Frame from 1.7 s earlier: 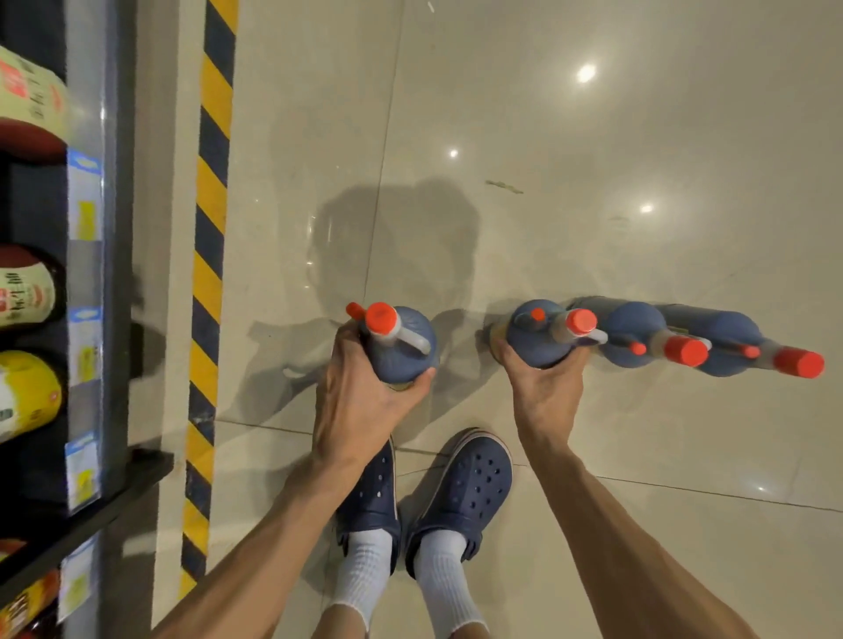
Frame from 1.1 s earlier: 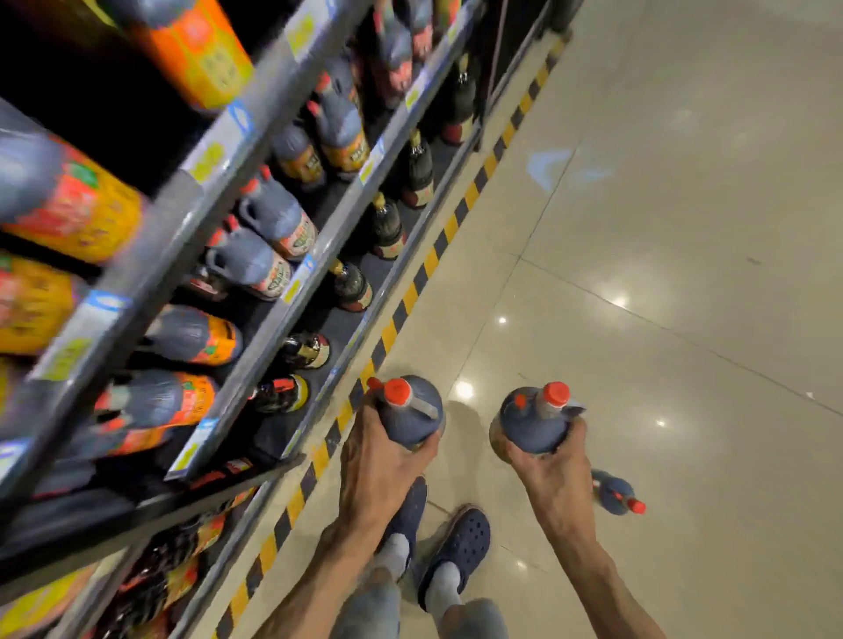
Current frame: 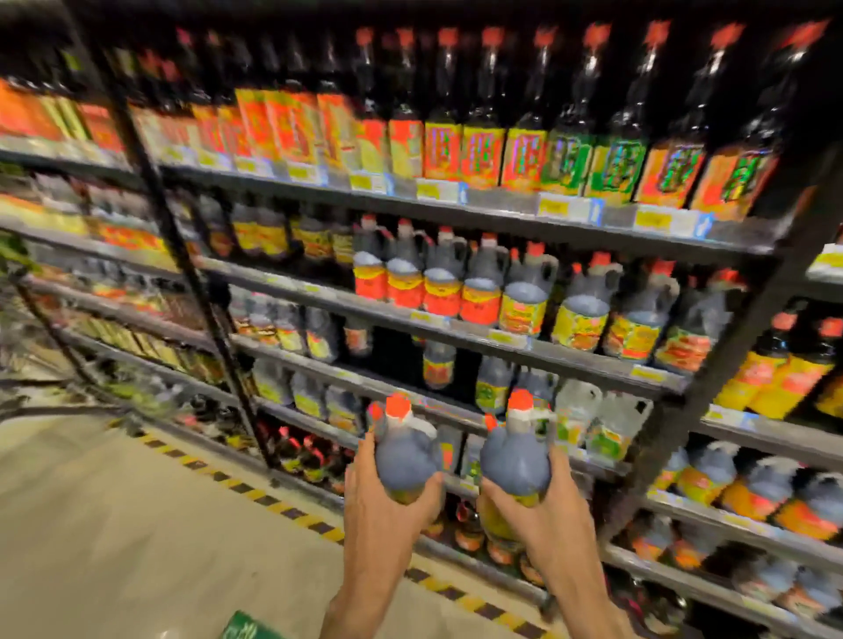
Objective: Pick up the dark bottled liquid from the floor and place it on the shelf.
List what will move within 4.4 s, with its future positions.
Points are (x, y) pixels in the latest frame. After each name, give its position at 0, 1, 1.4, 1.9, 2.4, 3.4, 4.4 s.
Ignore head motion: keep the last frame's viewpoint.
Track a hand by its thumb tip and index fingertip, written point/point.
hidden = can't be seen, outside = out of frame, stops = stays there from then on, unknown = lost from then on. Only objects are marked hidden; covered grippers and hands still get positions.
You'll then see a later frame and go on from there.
dark soy sauce jug with yellow label: (406, 457) (142, 291) (183, 249) (207, 229) (216, 226) (226, 235) (226, 232)
dark soy sauce jug with yellow label: (515, 461) (197, 276) (222, 252) (228, 240) (224, 233) (253, 240) (252, 238)
left hand: (440, 471)/(369, 423) (157, 280)/(129, 269) (193, 233)/(188, 236) (210, 205)/(210, 211) (226, 227)/(210, 220) (227, 250)/(217, 233) (224, 249)/(216, 232)
right hand: (482, 486)/(536, 442) (170, 272)/(214, 254) (202, 246)/(239, 237) (217, 222)/(255, 226) (213, 213)/(246, 230) (232, 251)/(266, 243) (230, 250)/(263, 244)

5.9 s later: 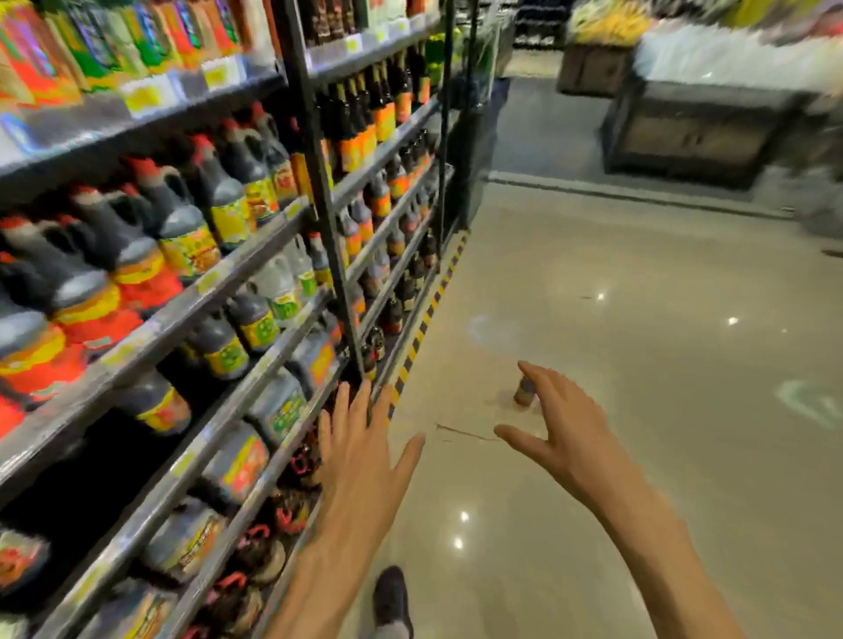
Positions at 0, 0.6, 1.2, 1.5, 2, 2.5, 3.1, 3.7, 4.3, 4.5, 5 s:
dark soy sauce jug with white-green label: (526, 390) (526, 390) (526, 390) (526, 390) (526, 390) (527, 389) (523, 377) (520, 367) (513, 288) (507, 251) (499, 202)
dark soy sauce jug with white-green label: hidden (555, 394) (555, 394) (555, 394) (555, 394) (555, 394) (555, 394) (555, 372) (546, 279) (543, 243) (537, 184)
left hand: (419, 434)/(385, 389) (515, 292)/(503, 267) (585, 264)/(569, 247) (585, 281)/(570, 267) (546, 371)/(526, 354) (538, 391)/(520, 381) (535, 378)/(520, 372) (531, 368)/(516, 361) (525, 285)/(504, 283) (521, 247)/(500, 246) (520, 191)/(489, 194)
right hand: (497, 423)/(521, 361) (562, 317)/(597, 284) (612, 274)/(631, 259) (604, 281)/(617, 270) (567, 352)/(577, 341) (553, 385)/(564, 373) (546, 395)/(565, 393) (546, 372)/(558, 370) (542, 285)/(549, 274) (537, 244)/(546, 238) (534, 185)/(536, 171)

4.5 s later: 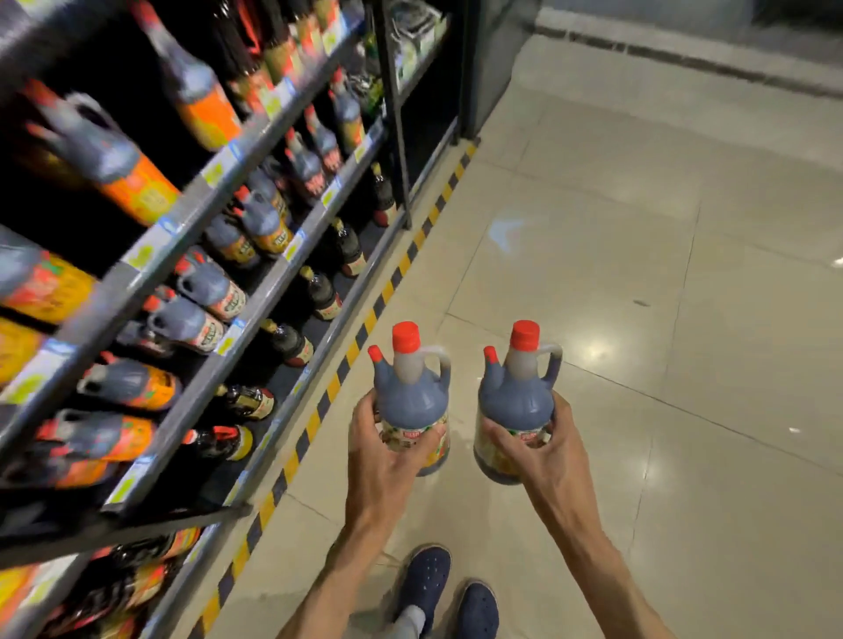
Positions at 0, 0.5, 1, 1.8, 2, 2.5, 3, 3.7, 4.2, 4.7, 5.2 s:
dark soy sauce jug with white-green label: (411, 402) outside hidden hidden hidden hidden hidden hidden hidden hidden hidden
dark soy sauce jug with white-green label: (514, 408) outside hidden hidden hidden hidden hidden hidden hidden hidden hidden
left hand: (438, 428)/(391, 385) outside unknown
right hand: (487, 431)/(528, 387) outside/(294, 558) unknown

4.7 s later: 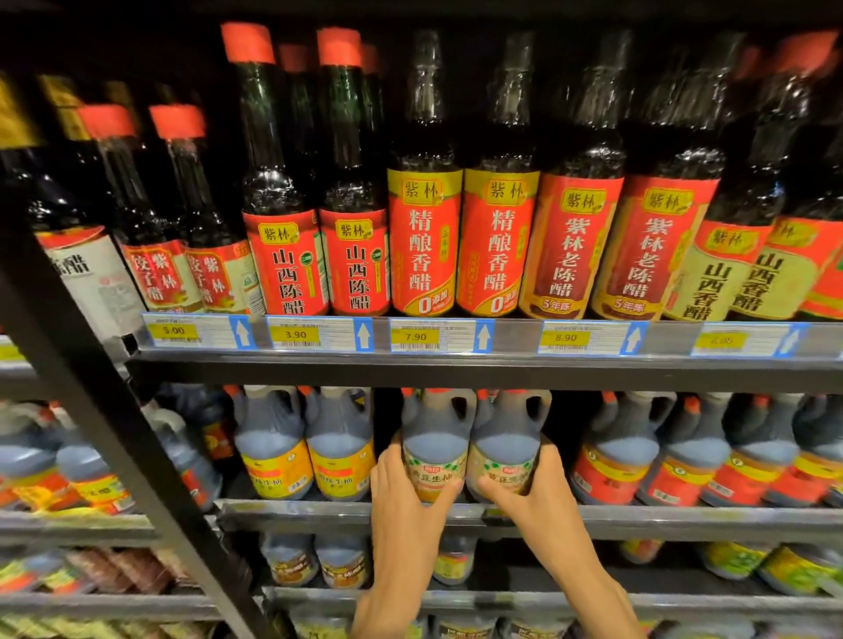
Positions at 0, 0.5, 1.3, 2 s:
dark soy sauce jug with white-green label: (436, 445) (416, 445) (407, 443) (405, 441)
dark soy sauce jug with white-green label: (504, 445) (485, 443) (476, 444) (475, 443)
left hand: (457, 477)/(400, 437) (438, 481)/(380, 445) (419, 480)/(376, 453) (412, 494)/(373, 452)
right hand: (479, 484)/(515, 456) (457, 483)/(499, 445) (455, 485)/(490, 447) (453, 483)/(486, 453)

